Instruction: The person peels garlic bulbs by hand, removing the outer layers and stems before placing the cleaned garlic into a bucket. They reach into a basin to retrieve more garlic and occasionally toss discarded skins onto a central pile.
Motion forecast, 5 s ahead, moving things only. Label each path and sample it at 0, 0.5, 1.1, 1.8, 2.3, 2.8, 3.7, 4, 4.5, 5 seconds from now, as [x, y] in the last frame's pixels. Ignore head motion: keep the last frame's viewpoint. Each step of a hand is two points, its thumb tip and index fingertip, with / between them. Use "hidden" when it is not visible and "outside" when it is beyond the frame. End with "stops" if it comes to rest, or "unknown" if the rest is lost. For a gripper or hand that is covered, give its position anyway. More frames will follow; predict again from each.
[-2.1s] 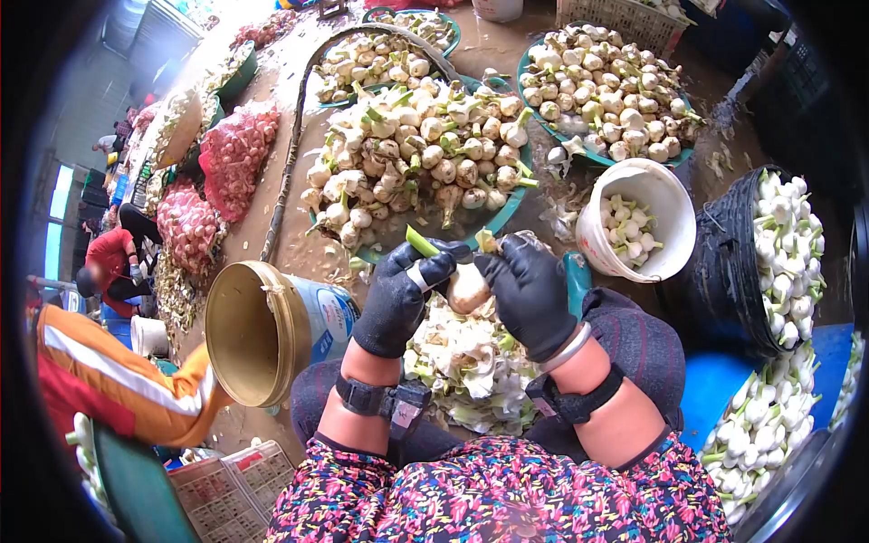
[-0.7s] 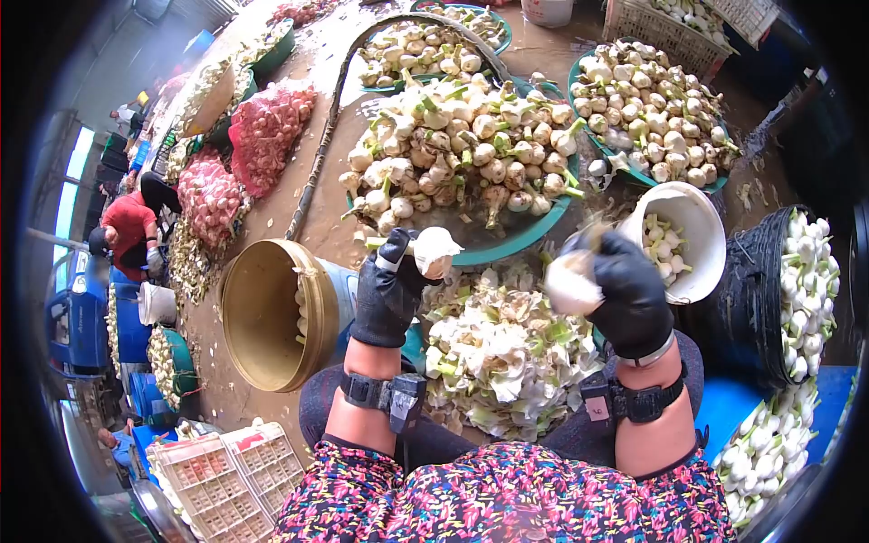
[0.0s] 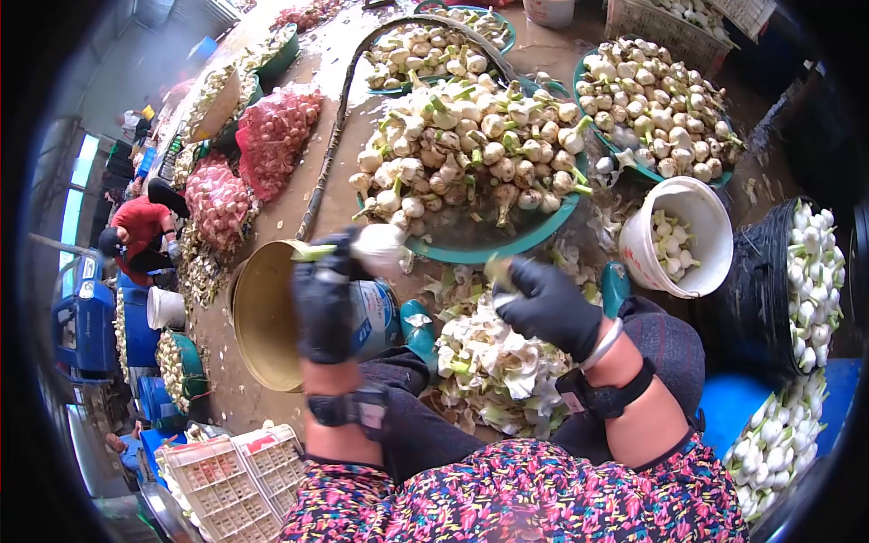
garlic bulb with pale stem: [505, 197] [505, 197] [518, 212] [536, 243] [527, 266] [538, 253] [475, 248] [483, 255] hidden hidden
left hand: [335, 248]/[346, 233] [480, 237]/[477, 228] [482, 225]/[487, 212] [485, 248]/[493, 245] [490, 273]/[496, 262] [470, 256]/[466, 231] [434, 244]/[454, 230] [432, 264]/[452, 244] [427, 239]/[435, 227] [522, 208]/[525, 203]
right hand: [494, 303]/[492, 289] [517, 318]/[513, 311] [533, 266]/[558, 192] [516, 271]/[537, 221] [559, 224]/[522, 254] [552, 237]/[533, 237] [512, 333]/[518, 310] [503, 294]/[509, 288] [502, 340]/[504, 324] [537, 314]/[537, 291]

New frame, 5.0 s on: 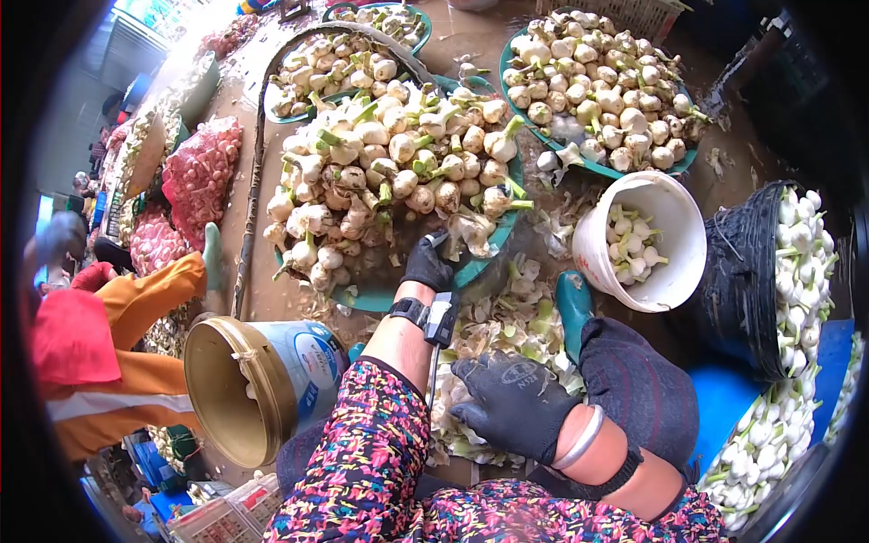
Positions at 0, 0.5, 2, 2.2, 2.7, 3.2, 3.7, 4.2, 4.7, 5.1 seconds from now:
garlic bulb with thick stem: hidden [448, 242] [439, 368] [443, 372] [458, 369] [453, 373] [455, 378] [429, 380] [415, 403] [409, 381]
left hand: [451, 238]/[454, 229] [441, 254]/[437, 241] [402, 379]/[406, 359] [400, 380]/[405, 361] [335, 360]/[344, 334] [405, 381]/[417, 360] [419, 396]/[423, 365] [393, 390]/[396, 374] [381, 387]/[384, 368] [367, 411]/[368, 358]
right hand: [461, 406]/[462, 372] [453, 406]/[455, 369] [419, 413]/[445, 332] [431, 387]/[437, 333] [443, 385]/[454, 336] [446, 403]/[452, 341] [448, 397]/[451, 340] [439, 369]/[423, 339] [420, 404]/[400, 410] [386, 413]/[403, 345]

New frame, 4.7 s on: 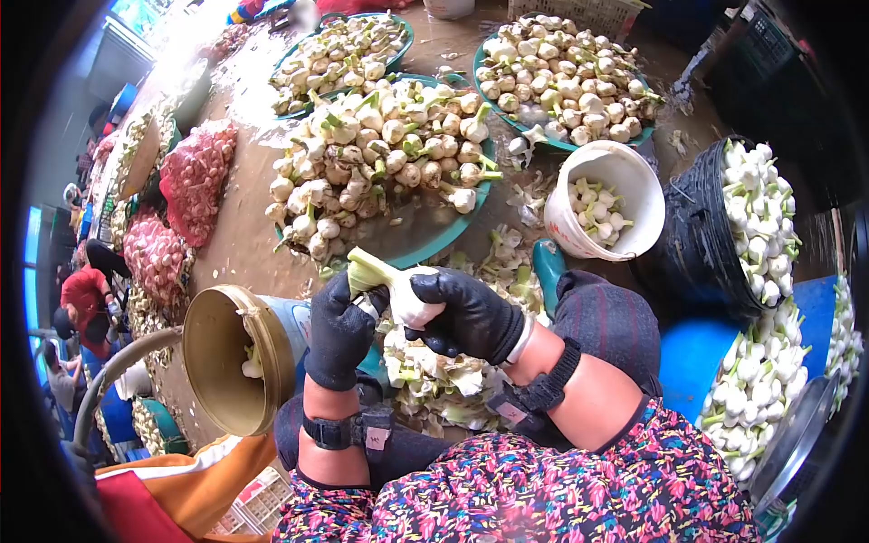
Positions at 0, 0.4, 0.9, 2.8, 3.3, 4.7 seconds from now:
garlic bulb with thick stem: [413, 296] [408, 269] [424, 299] [259, 288] hidden hidden
garlic bulb with green stem: [462, 200] [462, 200] [462, 200] [462, 200] [462, 200] [440, 260]
left hand: [383, 293]/[386, 276] [372, 298]/[374, 261] [387, 294]/[396, 277] [245, 306]/[241, 284] [438, 231]/[438, 200] [397, 274]/[406, 258]
right hand: [418, 275]/[400, 298] [389, 294]/[402, 244] [416, 272]/[403, 259] [439, 334]/[435, 332] [432, 299]/[437, 299] [428, 283]/[433, 240]

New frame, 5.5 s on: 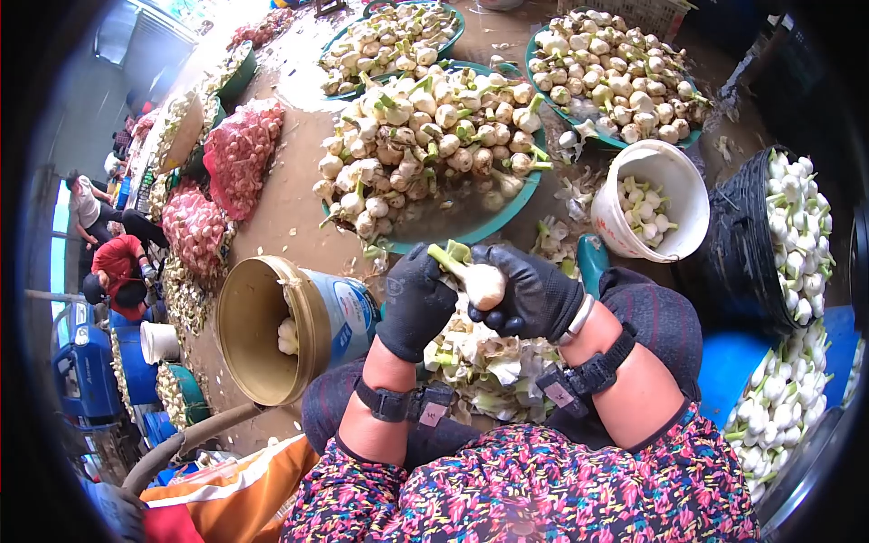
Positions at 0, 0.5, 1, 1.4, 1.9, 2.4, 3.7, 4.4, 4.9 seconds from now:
garlic bulb with green stem: [482, 284] [474, 287] [442, 256] [455, 286] [429, 263] [414, 251] hidden hidden hidden
garlic bulb with thin stem: [493, 200] [493, 200] [493, 200] [493, 200] [493, 200] [493, 200] [504, 225] [489, 237] [478, 257]
left hand: [454, 273]/[458, 256] [446, 279]/[451, 256] [414, 262]/[420, 246] [446, 276]/[446, 263] [385, 255]/[398, 244] [373, 249]/[388, 242] [491, 238]/[495, 224] [467, 248]/[470, 230] [456, 267]/[458, 249]
right hand: [483, 261]/[462, 267] [467, 250]/[463, 246] [486, 287]/[483, 256] [471, 284]/[472, 272] [476, 275]/[471, 241] [499, 278]/[490, 272] [498, 243]/[507, 191] [478, 260]/[483, 210] [492, 237]/[479, 232]

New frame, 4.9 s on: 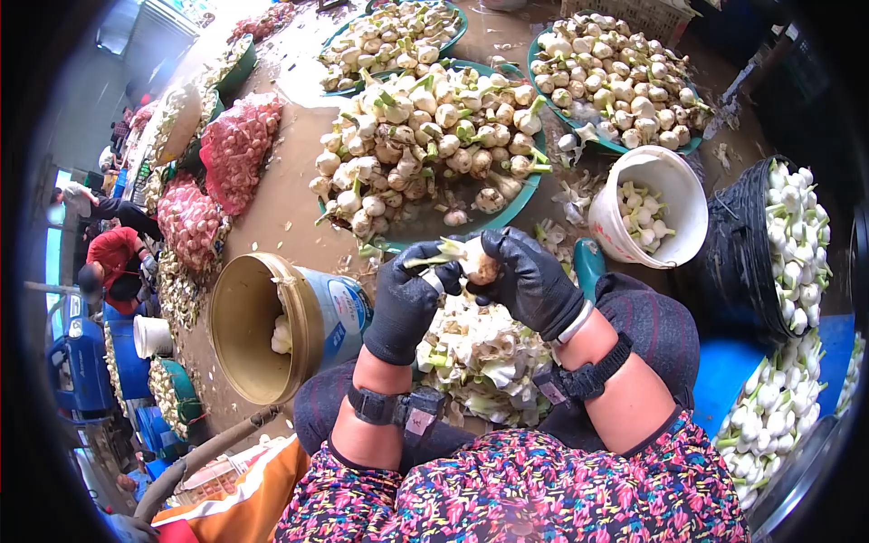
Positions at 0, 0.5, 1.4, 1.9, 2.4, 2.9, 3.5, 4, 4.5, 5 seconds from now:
small white garlic bulb: [566, 143] [566, 143] [566, 143] [566, 143] [566, 143] [566, 143] [566, 143] [566, 143] [566, 143] [552, 162]
left hand: [454, 270]/[457, 252] [447, 272]/[462, 257] [466, 275]/[467, 239] [483, 289]/[481, 255] [430, 271]/[460, 242] [482, 280]/[475, 234] [491, 269]/[484, 229] [489, 226]/[487, 202] [474, 211]/[468, 194] [473, 207]/[466, 192]
right hand: [492, 241]/[479, 235] [485, 253]/[482, 236] [490, 273]/[484, 242] [498, 274]/[499, 264] [527, 251]/[528, 251] [497, 266]/[502, 249] [512, 256]/[504, 244] [625, 145]/[626, 138] [552, 150]/[564, 143] [560, 151]/[564, 144]

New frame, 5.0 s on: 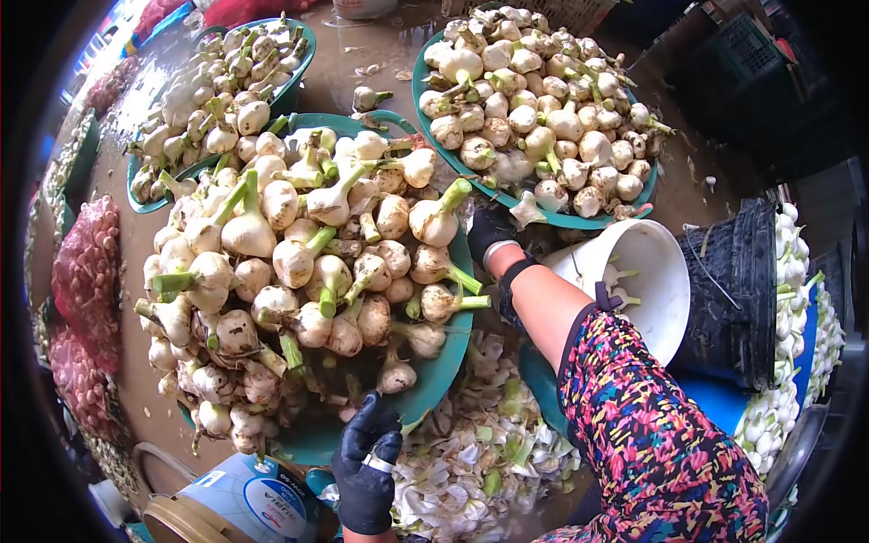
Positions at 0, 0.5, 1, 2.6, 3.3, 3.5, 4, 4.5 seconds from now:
small white garlic bulb: [477, 263] [468, 333] [453, 423] hidden hidden hidden hidden hidden
small pinkish garlic bulb: [359, 430] [359, 430] [359, 430] [430, 488] [438, 509] [430, 518] stops
left hand: [397, 438]/[372, 400] [425, 453]/[401, 417] outside outside outside outside outside outside
right hand: [478, 230]/[480, 215] [472, 287]/[478, 262] outside/[484, 528] outside outside outside outside outside

